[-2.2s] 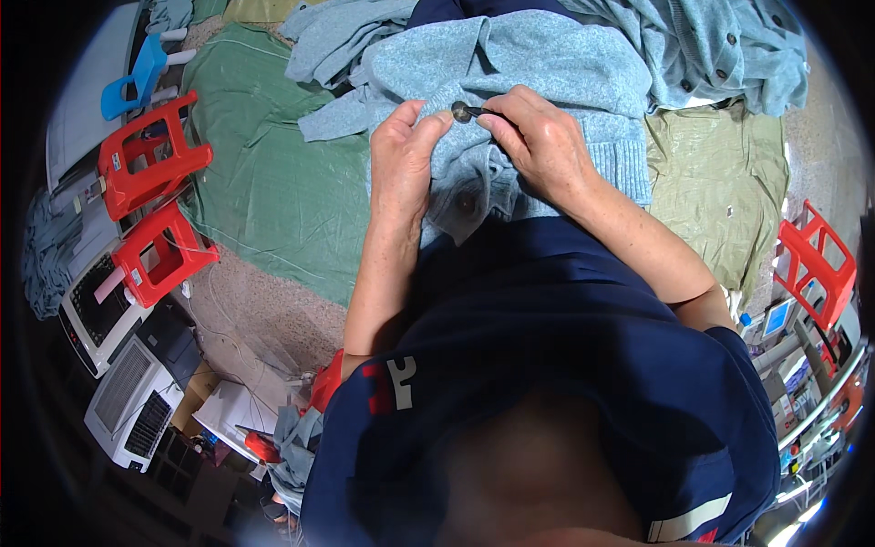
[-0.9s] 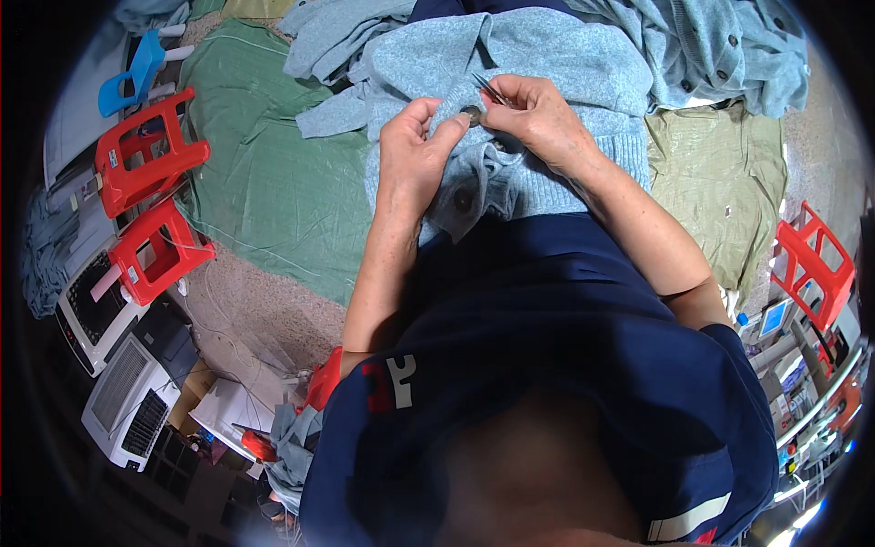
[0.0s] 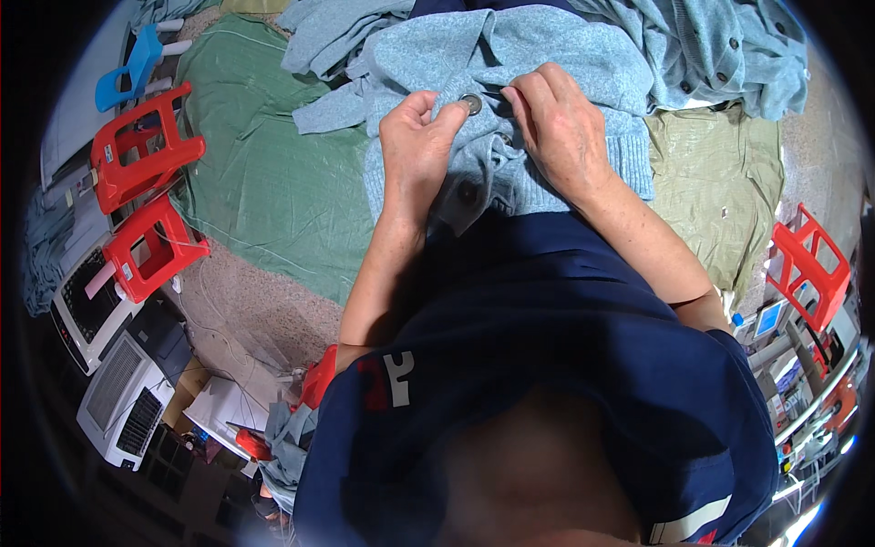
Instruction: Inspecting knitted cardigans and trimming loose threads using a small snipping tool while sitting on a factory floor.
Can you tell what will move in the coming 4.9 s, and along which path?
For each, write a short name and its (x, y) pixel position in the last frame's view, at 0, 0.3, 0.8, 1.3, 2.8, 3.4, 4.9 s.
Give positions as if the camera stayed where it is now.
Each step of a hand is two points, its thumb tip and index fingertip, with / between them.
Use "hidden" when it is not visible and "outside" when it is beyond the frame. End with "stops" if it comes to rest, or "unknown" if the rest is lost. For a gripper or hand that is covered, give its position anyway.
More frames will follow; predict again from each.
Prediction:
small black thread snips: (503, 96) (493, 98) (497, 102) (491, 101) (489, 101) (491, 100) (513, 147)
left hand: (467, 103)/(464, 107) (465, 102)/(462, 105) (465, 100)/(465, 101) (465, 102)/(465, 106) (470, 99)/(464, 104) (466, 100)/(463, 105) (468, 131)/(466, 134)
right hand: (509, 97)/(519, 93) (505, 98)/(516, 94) (501, 110)/(512, 100) (496, 111)/(510, 107) (496, 110)/(509, 106) (495, 108)/(507, 103) (495, 178)/(473, 102)

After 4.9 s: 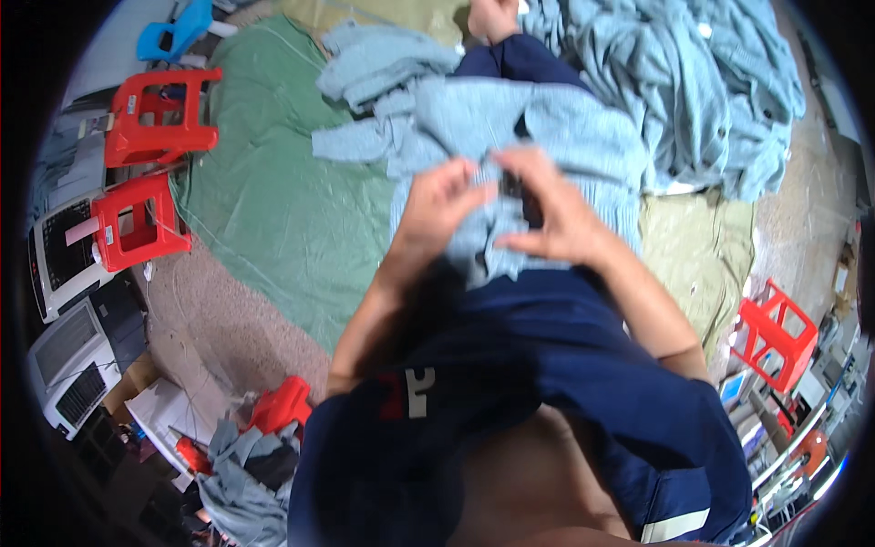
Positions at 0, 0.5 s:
light blue knitted cardigan: (520, 144) outside
left hand: (493, 185)/(490, 187) (401, 132)/(389, 127)

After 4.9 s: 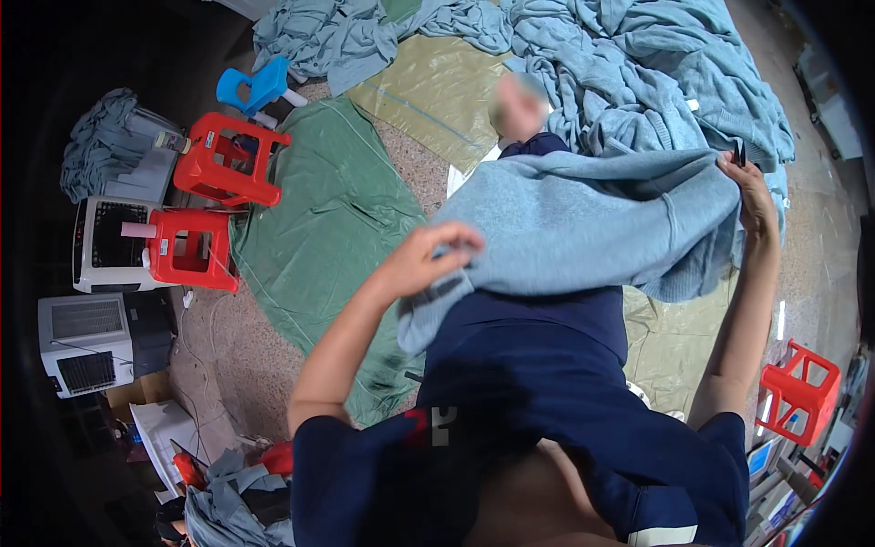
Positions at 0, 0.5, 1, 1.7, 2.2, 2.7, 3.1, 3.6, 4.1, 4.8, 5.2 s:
small black thread snips: (740, 153) (562, 317) (623, 312) (609, 312) (586, 323) (615, 270) (626, 165) (645, 259) (637, 294) (599, 212) (692, 256)
light blue knitted cardigan: (574, 226) (550, 216) (546, 226) (546, 231) (545, 225) (549, 219) (543, 202) (548, 210) (548, 209) (529, 205) (550, 256)
left hand: (470, 266)/(482, 253) (503, 195)/(523, 202) (536, 197)/(533, 210) (505, 219)/(492, 220) (518, 219)/(518, 217) (517, 173)/(543, 183) (582, 222)/(588, 216) (545, 209)/(549, 204) (568, 252)/(565, 245) (483, 212)/(470, 197) (568, 334)/(587, 322)
right hand: (726, 160)/(723, 157) (577, 316)/(568, 304) (608, 312)/(609, 295) (592, 308)/(601, 284) (591, 326)/(585, 308) (605, 295)/(608, 293) (600, 164)/(598, 170) (627, 254)/(623, 251) (626, 277)/(628, 263) (591, 215)/(606, 207) (723, 222)/(724, 215)

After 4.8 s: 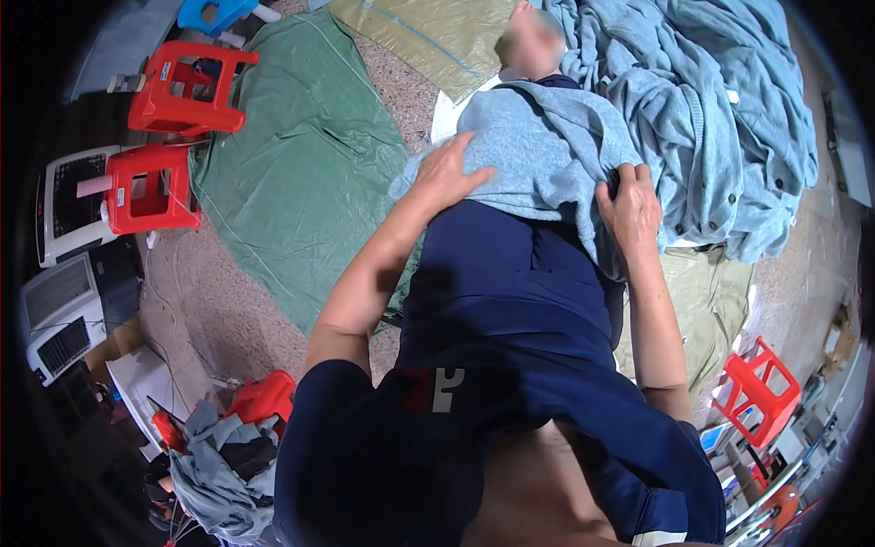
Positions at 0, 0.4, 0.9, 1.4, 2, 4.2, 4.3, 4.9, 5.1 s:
small black thread snips: (614, 182) (699, 252) (760, 323) hidden hidden (812, 368) (821, 373) (582, 335) (564, 317)
light blue knitted cardigan: (533, 153) (545, 212) (576, 222) (617, 240) (519, 433) (595, 223) (611, 229) (574, 216) (560, 207)
left hand: (481, 158)/(468, 136) (568, 325)/(588, 310) (544, 140)/(566, 123) (520, 136)/(522, 123) (357, 361)/(347, 295) (252, 180)/(264, 157) (227, 184)/(241, 160) (548, 268)/(549, 255) (538, 280)/(533, 252)
right hand: (605, 184)/(623, 178) (737, 228)/(739, 220) (760, 311)/(761, 304) (763, 365)/(768, 354) (716, 497)/(732, 430) (809, 333)/(817, 318) (826, 343)/(833, 330) (568, 302)/(564, 293) (553, 283)/(550, 271)

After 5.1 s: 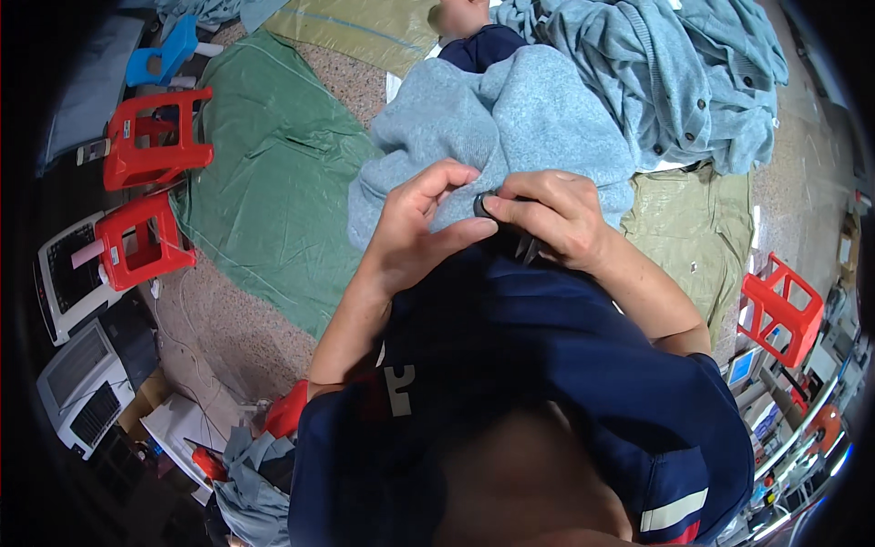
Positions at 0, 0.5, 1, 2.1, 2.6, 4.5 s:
small black thread snips: (528, 246) (515, 171) (525, 175) (516, 213) (523, 175) (536, 180)
light blue knitted cardigan: (492, 137) (486, 122) (487, 136) (481, 130) (482, 126) (484, 119)
left hand: (490, 214)/(478, 187) (474, 186)/(463, 165) (425, 192)/(412, 180) (484, 203)/(483, 179) (475, 191)/(464, 180) (491, 200)/(481, 186)
right hand: (508, 215)/(497, 202) (484, 179)/(493, 164) (524, 189)/(524, 164) (494, 201)/(499, 178) (497, 183)/(502, 169) (500, 189)/(518, 170)

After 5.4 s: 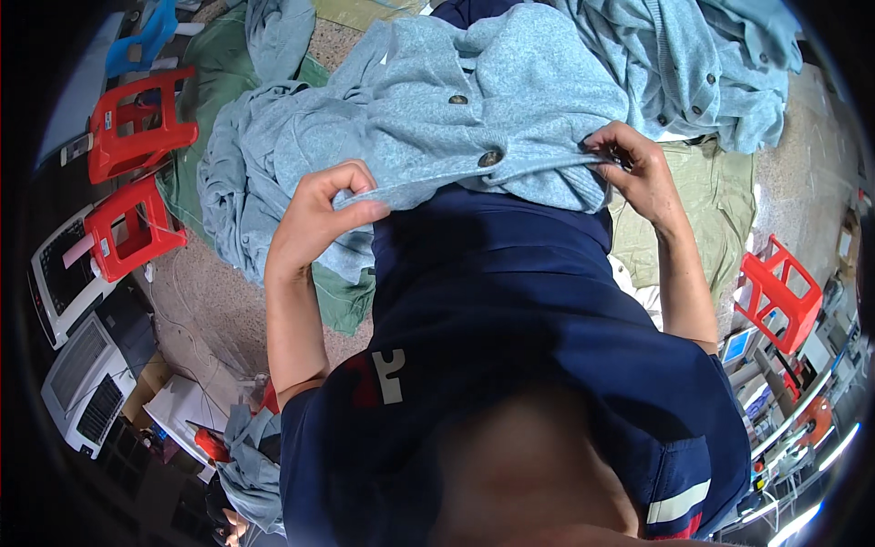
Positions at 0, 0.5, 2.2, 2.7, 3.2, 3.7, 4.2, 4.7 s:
small black thread snips: (618, 156) (552, 196) hidden hidden hidden hidden hidden hidden
light blue knitted cardigan: (485, 109) (492, 81) (500, 56) outside hidden hidden hidden hidden
light blue knitted cardigan: (308, 144) (308, 144) (308, 144) (331, 144) (327, 158) (258, 178) (445, 175) (538, 72)
left hand: (384, 214)/(364, 209) (491, 128)/(502, 130) (367, 125)/(333, 103) (322, 138)/(304, 127) (349, 97)/(349, 94) (235, 99)/(248, 84) (387, 163)/(388, 137) unknown
right hand: (601, 171)/(594, 146) (534, 167)/(531, 154) outside outside (691, 50)/(685, 39) (358, 97)/(344, 76) unknown

